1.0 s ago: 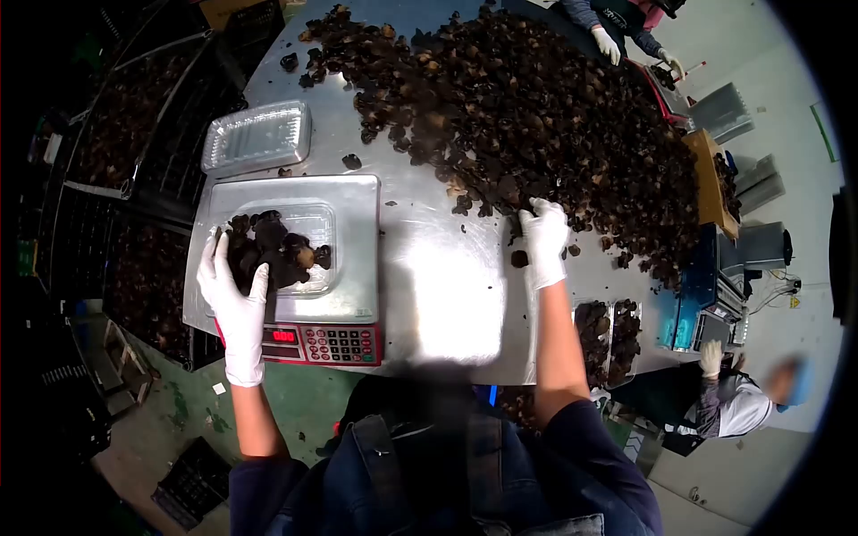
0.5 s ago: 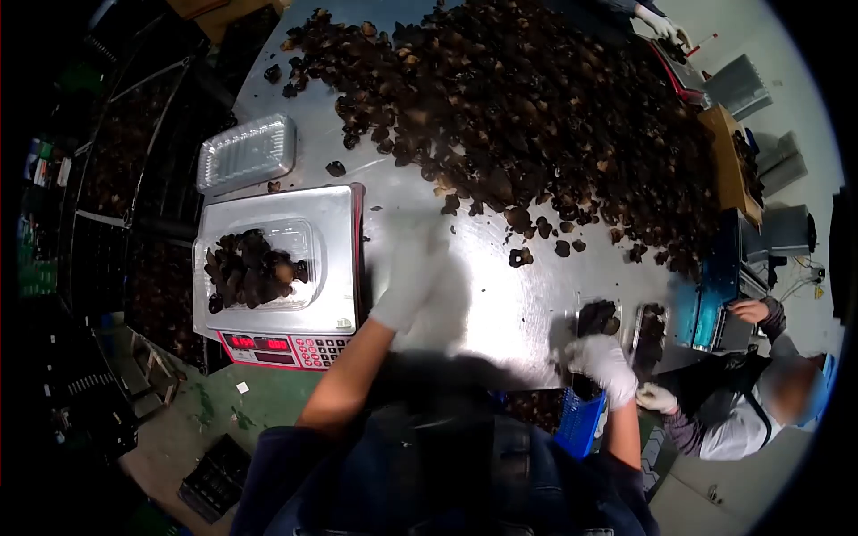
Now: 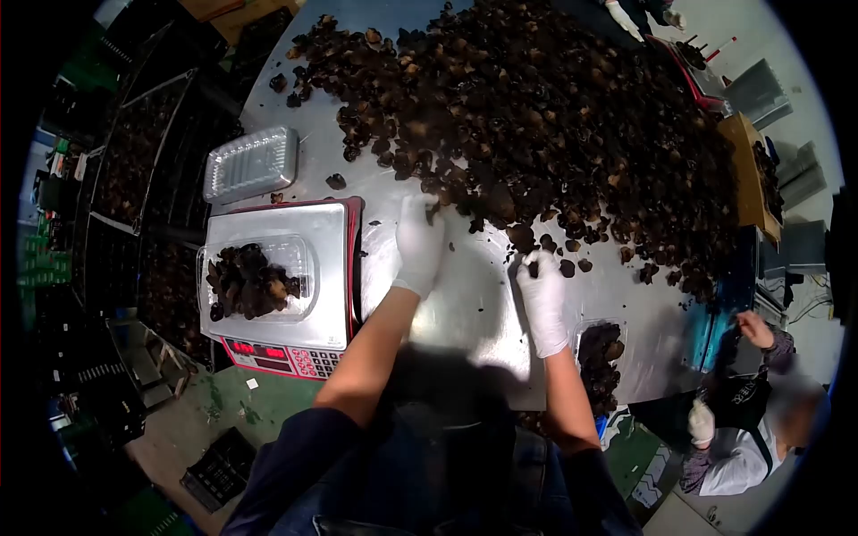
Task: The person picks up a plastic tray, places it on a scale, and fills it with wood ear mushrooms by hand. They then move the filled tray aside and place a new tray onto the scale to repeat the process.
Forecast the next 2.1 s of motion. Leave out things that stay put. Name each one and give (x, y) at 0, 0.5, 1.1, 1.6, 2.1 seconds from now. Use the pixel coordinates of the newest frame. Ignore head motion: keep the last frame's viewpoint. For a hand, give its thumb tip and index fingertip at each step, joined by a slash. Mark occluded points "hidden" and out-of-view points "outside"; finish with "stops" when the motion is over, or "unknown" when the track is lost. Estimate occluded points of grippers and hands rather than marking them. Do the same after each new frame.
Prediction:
handful of dark wood ear mushrooms: (532, 268) (524, 208) (292, 252) (261, 271) (261, 271)
small bunch of dark wood ear mushrooms: (434, 210) (441, 188) (239, 280) hidden hidden
left hand: (440, 215)/(436, 201) (444, 195)/(446, 186) (250, 288)/(237, 276) (222, 306)/(190, 288) (223, 250)/(215, 253)
right hand: (523, 263)/(526, 256) (511, 208)/(523, 197) (287, 273)/(280, 247) (283, 274)/(267, 237) (309, 291)/(296, 272)

